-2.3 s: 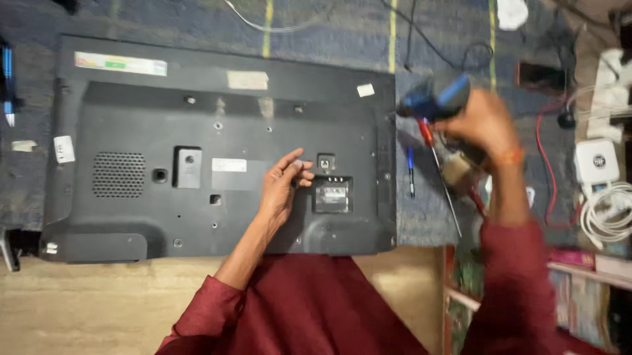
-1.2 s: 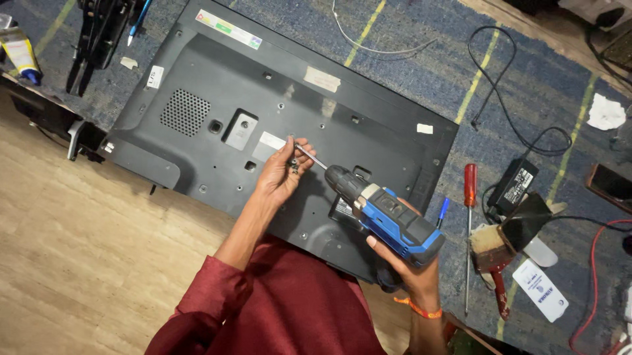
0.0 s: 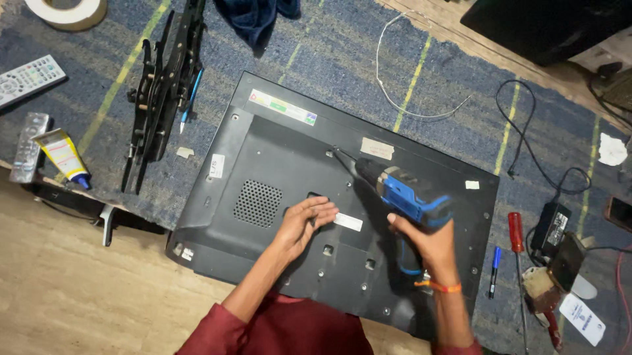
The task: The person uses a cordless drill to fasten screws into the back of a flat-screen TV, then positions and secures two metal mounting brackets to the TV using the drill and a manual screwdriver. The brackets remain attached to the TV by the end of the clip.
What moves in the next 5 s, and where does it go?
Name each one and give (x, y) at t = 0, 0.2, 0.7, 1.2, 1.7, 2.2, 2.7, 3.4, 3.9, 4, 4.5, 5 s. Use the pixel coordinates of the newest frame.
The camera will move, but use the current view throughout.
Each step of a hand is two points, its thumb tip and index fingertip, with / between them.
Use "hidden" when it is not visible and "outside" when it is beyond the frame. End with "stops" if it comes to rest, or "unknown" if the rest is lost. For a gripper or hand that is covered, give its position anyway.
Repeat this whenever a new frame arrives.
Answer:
blue and black cordless drill: (407, 200) (411, 191) (393, 157) (376, 147) (412, 254) (422, 300) (442, 312) (459, 343) outside outside (451, 354) (464, 351)
handful of small screws: hidden hidden hidden hidden (296, 213) (326, 216) (346, 223) (377, 235) (384, 245) (387, 245) stops
left hand: (316, 208)/(326, 201) (312, 212)/(321, 208) (310, 206)/(320, 203) (304, 202)/(313, 200) (294, 191)/(307, 192) (332, 191)/(343, 195) (354, 198)/(363, 204) (391, 218)/(399, 223) (400, 227)/(407, 237) (401, 225)/(409, 233) (401, 224)/(410, 228) (394, 220)/(409, 231)
right hand: (392, 219)/(401, 204) (397, 214)/(406, 200) (395, 185)/(403, 165) (380, 176)/(384, 151) (391, 276)/(407, 252) (397, 318)/(424, 286) (420, 325)/(441, 288) (435, 345)/(455, 324) outside/(458, 338) (426, 353)/(459, 337) (422, 352)/(432, 345) (437, 352)/(448, 339)

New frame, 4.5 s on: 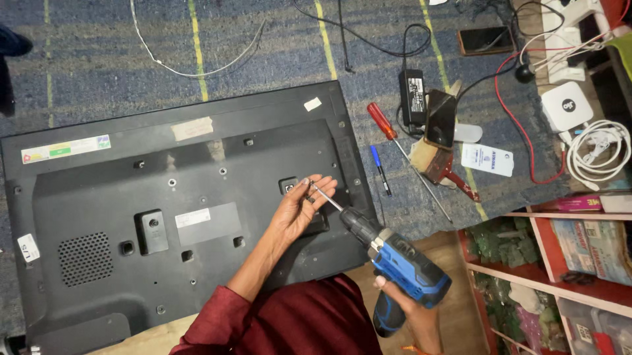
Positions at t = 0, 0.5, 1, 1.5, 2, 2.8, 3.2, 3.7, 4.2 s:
blue and black cordless drill: (405, 266) (411, 257) (441, 232) (429, 191) (417, 168) (408, 220) (399, 233) (408, 240) (410, 242)
left hand: (305, 179)/(319, 177) (299, 180)/(322, 179) (307, 209)/(315, 203) (311, 212)/(323, 213) (306, 214)/(316, 210) (264, 199)/(274, 204) (266, 193)/(277, 190) (279, 193)/(289, 192) (288, 186)/(301, 187)
right hand: (380, 281)/(388, 269) (388, 274)/(395, 255) (423, 257)/(432, 239) (429, 218)/(425, 183) (421, 197)/(423, 165) (397, 248)/(396, 218) (383, 262)/(389, 232) (392, 268)/(401, 239) (392, 267)/(402, 225)

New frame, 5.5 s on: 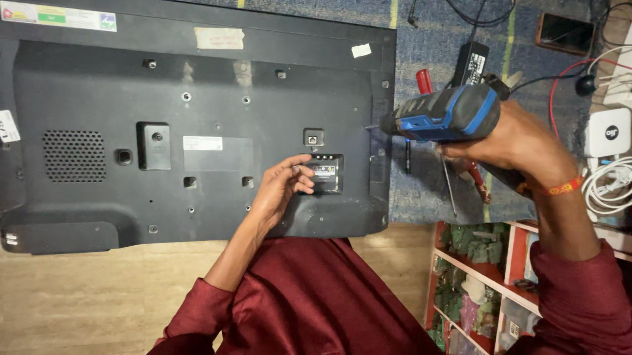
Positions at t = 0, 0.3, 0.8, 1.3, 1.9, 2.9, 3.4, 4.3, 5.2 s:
blue and black cordless drill: (444, 115) (442, 124) (382, 206) (371, 227) (368, 234) (355, 272) (387, 277) (395, 298) (355, 277)
left hand: (296, 167)/(309, 157) (292, 157)/(298, 156) (258, 143)/(265, 140) (261, 139)/(268, 142) (262, 139)/(270, 142) (268, 156)/(275, 158) (253, 164)/(267, 158) (257, 172)/(270, 166) (257, 168)/(271, 159)
right hand: (448, 155)/(449, 127) (440, 157)/(449, 131) (360, 229)/(379, 194) (348, 249)/(371, 211) (344, 251)/(365, 218) (333, 278)/(359, 248) (359, 295)/(375, 271) (371, 322)/(395, 320) (360, 306)/(355, 232)

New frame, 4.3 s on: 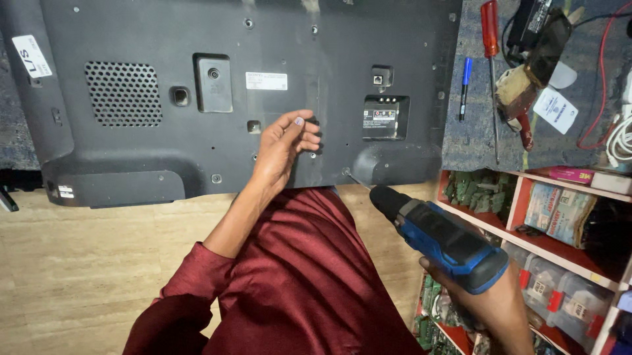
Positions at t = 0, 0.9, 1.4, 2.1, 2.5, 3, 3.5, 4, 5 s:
blue and black cordless drill: (446, 242) (427, 221) (476, 202) (484, 197) (494, 200) (503, 200) (521, 205) (522, 195) (557, 189)
left hand: (300, 119)/(311, 114) (301, 115)/(313, 106) (327, 109)/(336, 102) (357, 113)/(363, 106) (373, 120)/(377, 113) (383, 116)/(392, 111) (350, 128)/(362, 120) (353, 132)/(363, 125) (351, 135)/(355, 132)
right hand: (425, 264)/(445, 262) (433, 248)/(426, 177) (448, 221)/(474, 183) (463, 215)/(471, 191) (469, 220)/(477, 201) (478, 219)/(479, 206) (503, 230)/(508, 202) (507, 219)/(506, 168) (537, 199)/(549, 152)

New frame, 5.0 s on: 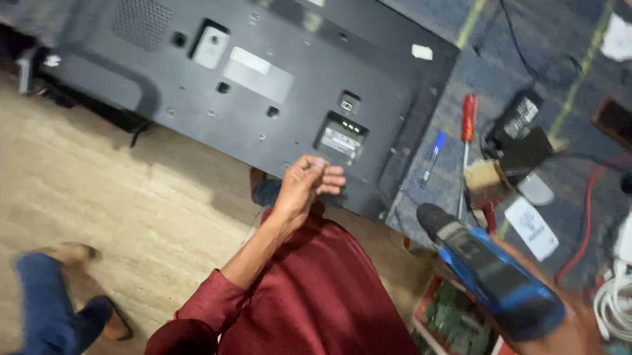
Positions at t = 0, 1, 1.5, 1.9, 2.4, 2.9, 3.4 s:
blue and black cordless drill: (492, 276) (345, 208) (330, 206) (334, 213) (356, 209) (315, 137) (300, 112)
left hand: (321, 161)/(328, 163) (242, 120)/(258, 128) (248, 113)/(262, 123) (251, 100)/(272, 113) (237, 110)/(255, 125) (224, 100)/(242, 113) (214, 93)/(233, 105)
right hand: (471, 285)/(488, 229) (324, 231)/(351, 189) (306, 226)/(338, 189) (307, 224)/(332, 200) (327, 231)/(354, 208) (309, 175)/(324, 117) (304, 144)/(306, 99)

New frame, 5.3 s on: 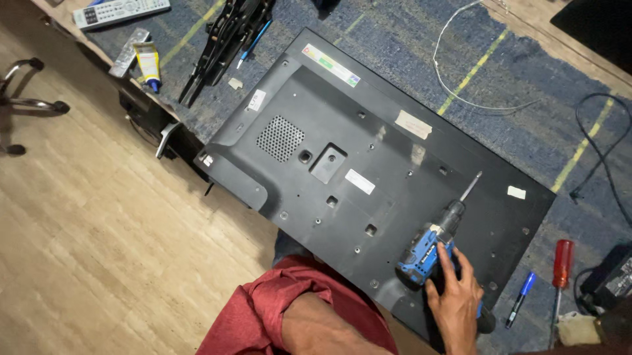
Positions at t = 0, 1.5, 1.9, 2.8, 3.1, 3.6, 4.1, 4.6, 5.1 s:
blue and black cordless drill: (431, 251) (420, 224) stops
black metal mounting bracket: hidden (238, 29) (207, 9) (361, 158) (360, 168) (370, 189) (376, 191) (371, 178) (370, 173)
right hand: (428, 285)/(442, 246) (318, 210)/(325, 193) (312, 199)/(319, 182) (345, 202)/(354, 189) (333, 221)/(347, 207) (334, 229)/(363, 222) (343, 227)/(373, 218) (339, 215)/(367, 205) (335, 212)/(360, 205)

